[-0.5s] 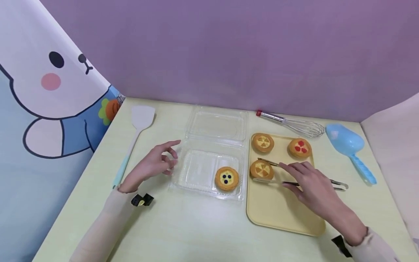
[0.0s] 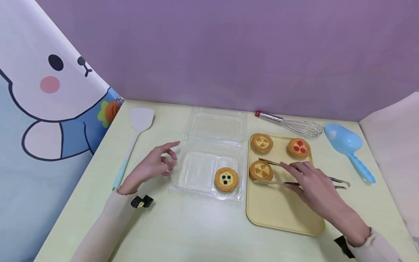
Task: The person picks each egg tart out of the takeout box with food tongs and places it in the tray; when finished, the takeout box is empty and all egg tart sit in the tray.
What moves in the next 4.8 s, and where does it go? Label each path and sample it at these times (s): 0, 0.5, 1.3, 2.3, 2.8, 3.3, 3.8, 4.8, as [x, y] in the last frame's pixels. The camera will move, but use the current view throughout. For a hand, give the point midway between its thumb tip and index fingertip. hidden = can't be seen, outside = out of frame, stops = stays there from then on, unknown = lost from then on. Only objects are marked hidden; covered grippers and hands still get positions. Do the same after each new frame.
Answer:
metal food tongs: [304, 176] [314, 177] [267, 167] [254, 159] [255, 160] [249, 159] [250, 160] [278, 161]
egg tart with three dark berries: [227, 179] [227, 179] [227, 179] [218, 167] [218, 167] [215, 165] [216, 165] [235, 154]
right hand: [282, 175] [286, 174] [247, 173] [235, 163] [235, 164] [231, 162] [232, 163] [257, 160]

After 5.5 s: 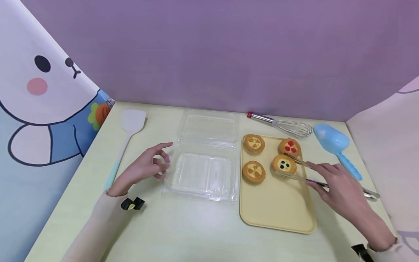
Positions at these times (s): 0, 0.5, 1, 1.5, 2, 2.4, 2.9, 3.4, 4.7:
metal food tongs: [327, 180] [337, 192] [339, 193] [342, 194] [341, 192] [341, 191] [344, 195] [361, 199] [338, 188]
egg tart with three dark berries: [284, 165] [290, 177] stops
right hand: [307, 174] [314, 187] [316, 188] [319, 189] [318, 186] [317, 186] [320, 190] [334, 193] [329, 172]

